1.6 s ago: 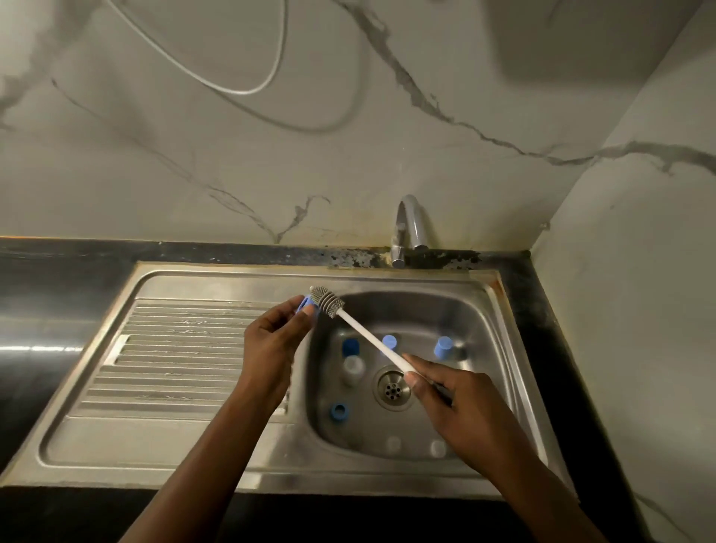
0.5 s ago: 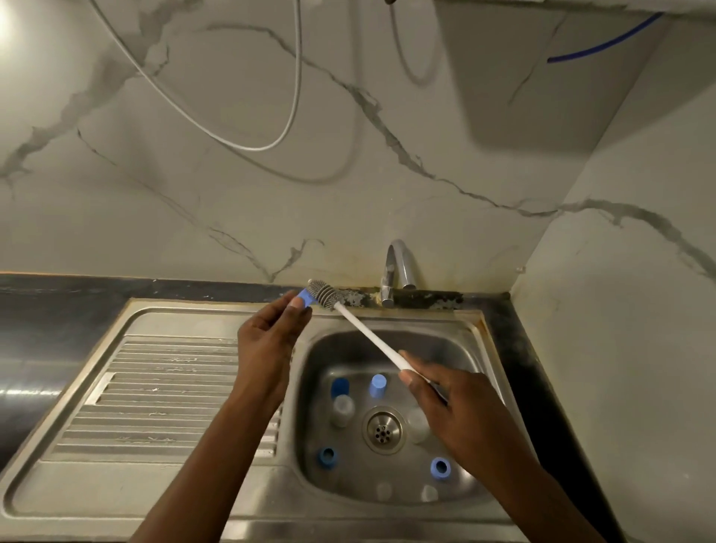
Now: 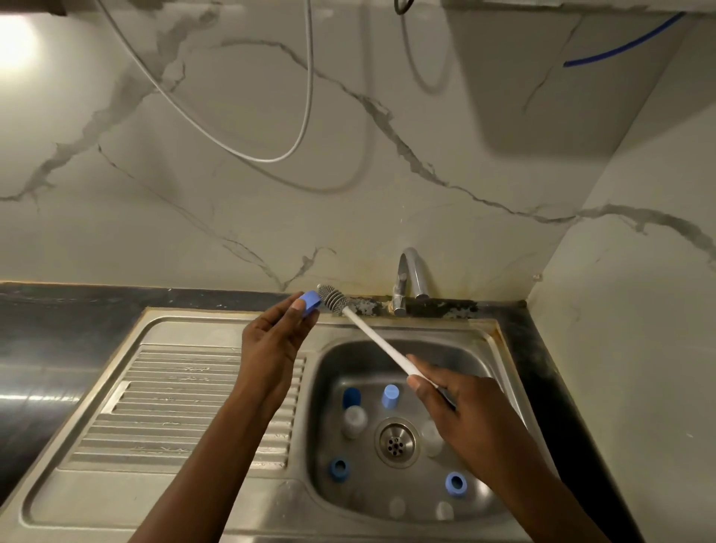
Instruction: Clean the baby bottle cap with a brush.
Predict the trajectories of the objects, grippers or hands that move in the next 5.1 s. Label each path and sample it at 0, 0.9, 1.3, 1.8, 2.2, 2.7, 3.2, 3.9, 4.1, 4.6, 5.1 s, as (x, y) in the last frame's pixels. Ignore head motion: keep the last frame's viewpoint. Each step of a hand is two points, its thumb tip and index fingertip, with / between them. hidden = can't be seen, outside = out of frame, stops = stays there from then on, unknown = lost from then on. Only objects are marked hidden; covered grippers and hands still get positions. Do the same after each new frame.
white bottle brush with gray bristles: (385, 346) (363, 354) (363, 351) (361, 344) (359, 346) (353, 340) (350, 335) (350, 336) (343, 342) stops
light blue bottle screw ring: (309, 301) (290, 306) (288, 308) (296, 313) (293, 309) (293, 308) (287, 304) (290, 307) (276, 307) (290, 315) (281, 313)
left hand: (300, 306)/(305, 296) (284, 303)/(293, 299) (276, 302)/(293, 300) (284, 300)/(298, 303) (278, 305)/(297, 304) (282, 304)/(293, 305) (275, 304)/(293, 301) (278, 304)/(295, 307) (266, 301)/(284, 296) (276, 304)/(299, 308) (269, 301)/(293, 305)
right hand: (413, 383)/(408, 352) (395, 394)/(387, 370) (396, 388)/(384, 369) (392, 379)/(384, 356) (390, 384)/(380, 358) (385, 377)/(378, 346) (384, 374)/(375, 343) (380, 376)/(373, 345) (375, 381)/(366, 348) (374, 377)/(363, 343) (379, 375)/(368, 344)

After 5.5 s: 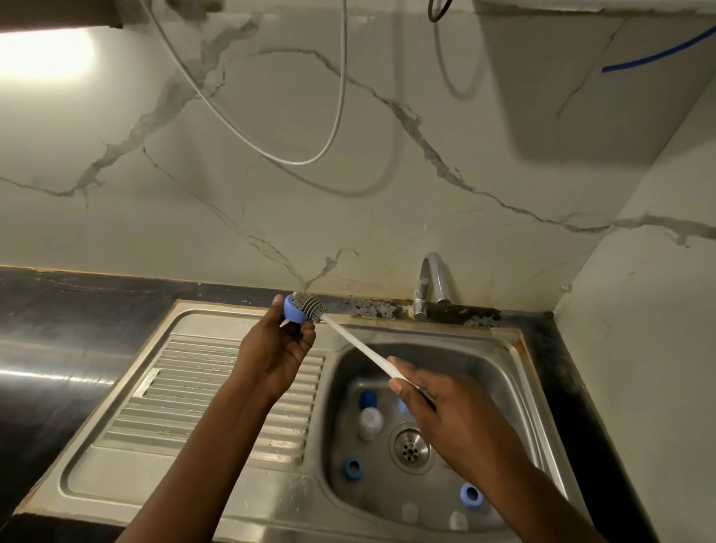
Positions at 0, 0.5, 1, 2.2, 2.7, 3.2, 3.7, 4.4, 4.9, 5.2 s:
white bottle brush with gray bristles: (366, 350) (387, 349) (375, 360) (380, 365) (378, 386) (382, 388) (393, 378) (419, 387) (462, 414) (483, 427)
light blue bottle screw ring: (294, 309) (307, 307) (306, 313) (299, 338) (303, 335) (303, 339) (312, 344) (340, 344) (365, 378) (401, 434)
left hand: (285, 297)/(304, 301) (299, 301)/(309, 302) (300, 309)/(314, 310) (295, 320)/(313, 332) (296, 320)/(309, 332) (298, 323)/(309, 334) (306, 331)/(320, 340) (335, 331)/(345, 340) (364, 372)/(368, 376) (412, 442)/(408, 435)
right hand: (401, 385)/(391, 353) (414, 386)/(407, 355) (408, 394)/(398, 359) (415, 390)/(401, 359) (408, 406)/(399, 410) (413, 407)/(401, 406) (426, 395)/(416, 374) (450, 406)/(439, 409) (489, 437)/(474, 432) (507, 455)/(501, 443)

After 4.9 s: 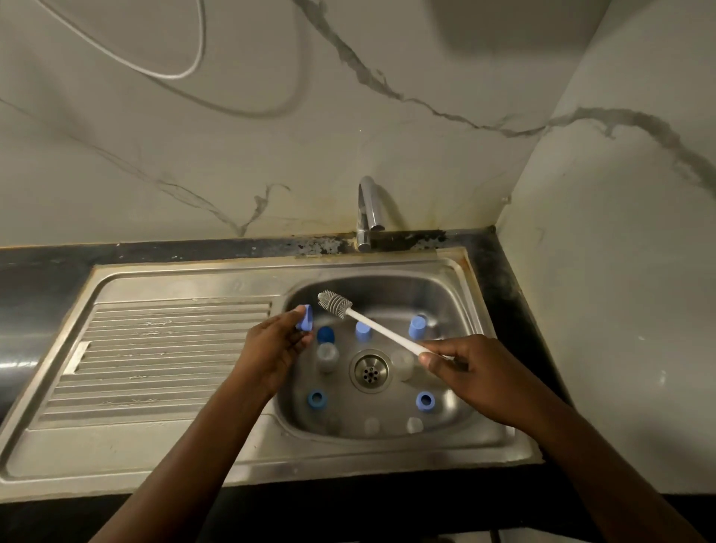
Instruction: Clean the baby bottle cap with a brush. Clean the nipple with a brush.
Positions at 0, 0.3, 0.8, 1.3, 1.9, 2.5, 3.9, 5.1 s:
white bottle brush with gray bristles: (395, 337) (417, 345) (434, 356) (437, 355) (418, 349) (351, 328) (293, 313) (299, 339)
light blue bottle screw ring: (305, 317) (352, 362) (376, 388) (371, 396) stops
clear silicone nipple: (373, 427) (373, 427) (373, 427) (373, 427) (350, 369) (256, 295) (209, 265) (207, 267)
left hand: (302, 312)/(308, 315) (362, 368)/(358, 362) (380, 392)/(375, 388) (386, 416)/(364, 399) (350, 371)/(352, 368) (246, 279)/(257, 296) (200, 256)/(221, 256) (194, 262)/(216, 258)
right hand: (421, 354)/(407, 351) (441, 367)/(433, 357) (460, 377)/(449, 364) (462, 373)/(452, 361) (446, 368)/(435, 351) (387, 349)/(374, 335) (327, 329)/(312, 317) (318, 344)/(302, 350)

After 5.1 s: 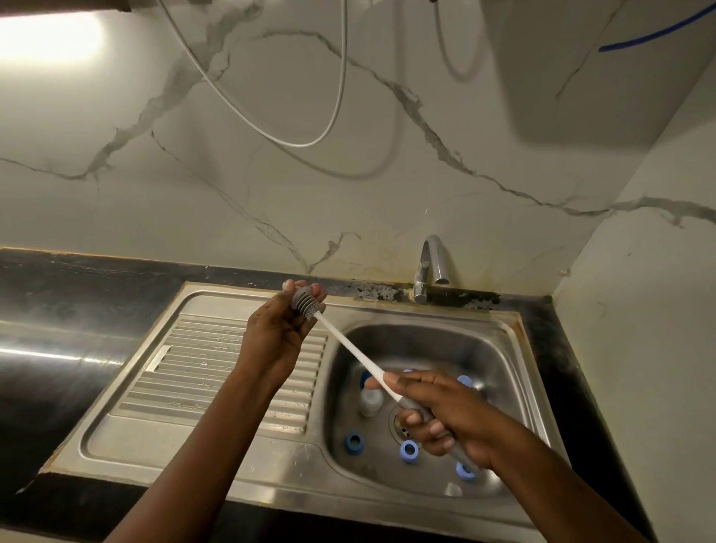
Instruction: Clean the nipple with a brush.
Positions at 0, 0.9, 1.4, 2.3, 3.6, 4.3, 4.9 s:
white bottle brush with gray bristles: (371, 367) (374, 372) (373, 348) (372, 330) (374, 330) (376, 323) (380, 325)
clear silicone nipple: (299, 293) (300, 295) (290, 313) (324, 299) (328, 300) (343, 308) (343, 307)
left hand: (291, 288)/(306, 287) (294, 287)/(308, 287) (287, 302)/(304, 301) (315, 291)/(328, 293) (326, 302)/(335, 297) (332, 311)/(344, 304) (339, 308)/(352, 304)
right hand: (389, 374)/(371, 379) (391, 379)/(371, 390) (408, 376)/(400, 346) (394, 364)/(390, 338) (397, 362)/(388, 346) (399, 354)/(395, 333) (403, 355)/(397, 340)

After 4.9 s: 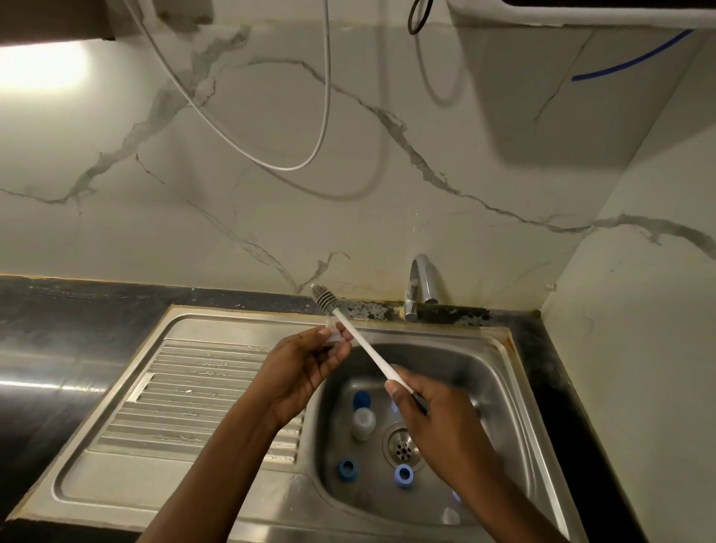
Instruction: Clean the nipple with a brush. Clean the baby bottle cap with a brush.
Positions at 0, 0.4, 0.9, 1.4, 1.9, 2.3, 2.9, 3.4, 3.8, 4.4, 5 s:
white bottle brush with gray bristles: (370, 350) (376, 362) (381, 367) (416, 376) (456, 415) (481, 429) (497, 425) (517, 417) (534, 419) (496, 398) (425, 383)
clear silicone nipple: (332, 334) (330, 330) (337, 341) (358, 378) (400, 448) (401, 465) (403, 489) (404, 507) stops
tall light blue bottle cap: (460, 402) (460, 402) (460, 402) (460, 402) (460, 402) (460, 402) (460, 402) (460, 402) (462, 402) (438, 359) (360, 348)
left hand: (328, 333)/(342, 328) (319, 328)/(335, 326) (326, 338)/(344, 338) (358, 375)/(366, 368) (400, 455)/(406, 444) (406, 499)/(408, 483) (402, 499)/(400, 485) (452, 411)/(441, 392) (466, 411)/(454, 395) (449, 371)/(432, 350) (374, 356)/(357, 332)
right hand: (394, 381)/(388, 364) (401, 393)/(392, 384) (410, 402)/(399, 390) (443, 410)/(431, 393) (483, 451)/(474, 432) (507, 464)/(501, 439) (523, 456)/(514, 435) (545, 449)/(537, 437) (565, 450)/(553, 439) (525, 433)/(514, 419) (453, 417)/(442, 393)

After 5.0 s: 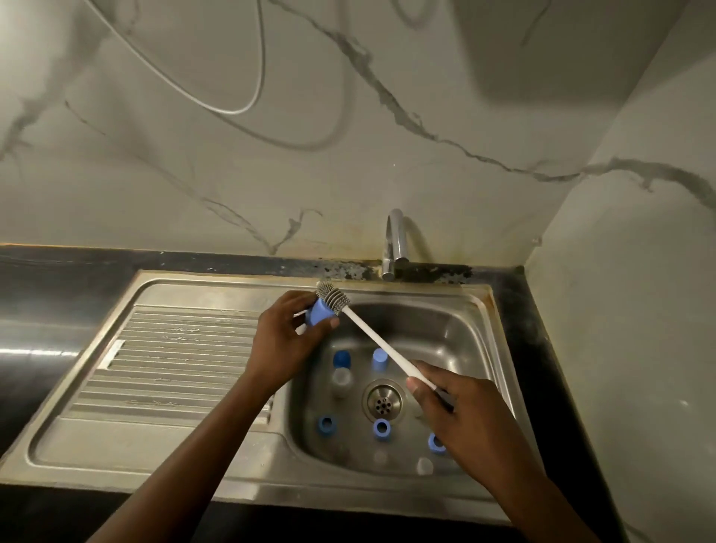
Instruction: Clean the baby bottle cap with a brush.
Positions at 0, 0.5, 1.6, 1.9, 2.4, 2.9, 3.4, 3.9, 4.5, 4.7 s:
white bottle brush with gray bristles: (386, 347) (342, 330) (326, 325) (320, 314) (316, 331) (311, 312) (316, 319) (311, 322) (316, 301) (313, 321)
tall light blue bottle cap: (321, 312) (268, 293) (245, 283) (267, 290) (243, 288) (258, 293) (256, 287) (237, 279) (259, 286) (244, 279)
left hand: (336, 320)/(321, 295) (283, 299)/(274, 282) (239, 278)/(256, 277) (254, 283)/(272, 280) (229, 285)/(249, 280) (253, 286)/(267, 282) (245, 286)/(259, 279) (234, 276)/(247, 275) (253, 277)/(268, 279) (235, 272)/(249, 273)
right hand: (413, 381)/(404, 357) (373, 360)/(366, 340) (353, 359)/(350, 335) (344, 347)/(342, 326) (344, 363)/(339, 344) (336, 344)/(337, 314) (339, 347)/(341, 322) (335, 349)/(335, 323) (338, 332)/(340, 316) (338, 352)/(334, 334)

